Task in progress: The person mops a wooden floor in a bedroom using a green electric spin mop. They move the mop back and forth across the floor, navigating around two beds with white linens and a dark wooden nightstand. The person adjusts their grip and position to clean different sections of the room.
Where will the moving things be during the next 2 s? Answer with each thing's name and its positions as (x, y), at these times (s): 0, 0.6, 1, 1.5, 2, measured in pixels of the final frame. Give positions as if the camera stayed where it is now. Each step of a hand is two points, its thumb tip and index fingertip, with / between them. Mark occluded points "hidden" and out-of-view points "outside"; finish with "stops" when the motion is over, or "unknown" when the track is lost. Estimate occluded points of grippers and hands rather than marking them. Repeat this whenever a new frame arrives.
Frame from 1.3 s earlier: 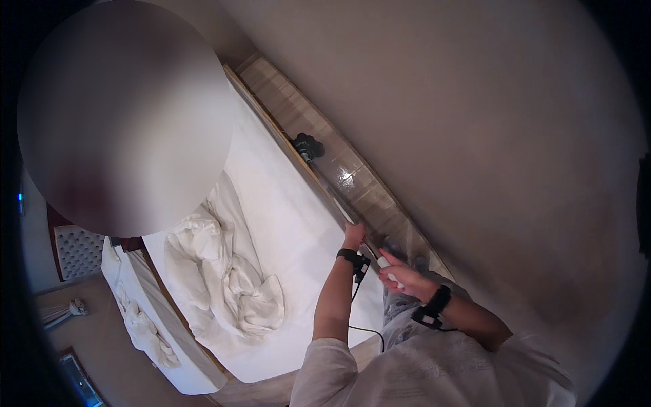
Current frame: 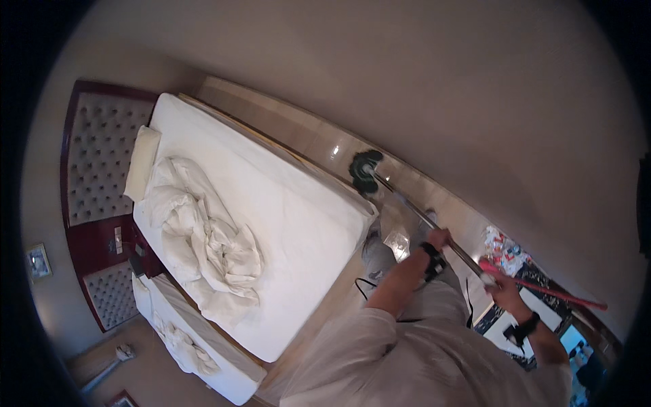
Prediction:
green spin mop with metal handle: (415, 211) (385, 206) (486, 303) (478, 330) (426, 312)
left hand: (447, 232)/(448, 234) (385, 220)/(390, 209) (477, 311)/(479, 311) (473, 342)/(473, 339) (411, 294)/(410, 298)
right hand: (487, 288)/(486, 271) (426, 284)/(419, 271) (500, 377)/(498, 375) (504, 395)/(502, 391) (450, 367)/(446, 366)

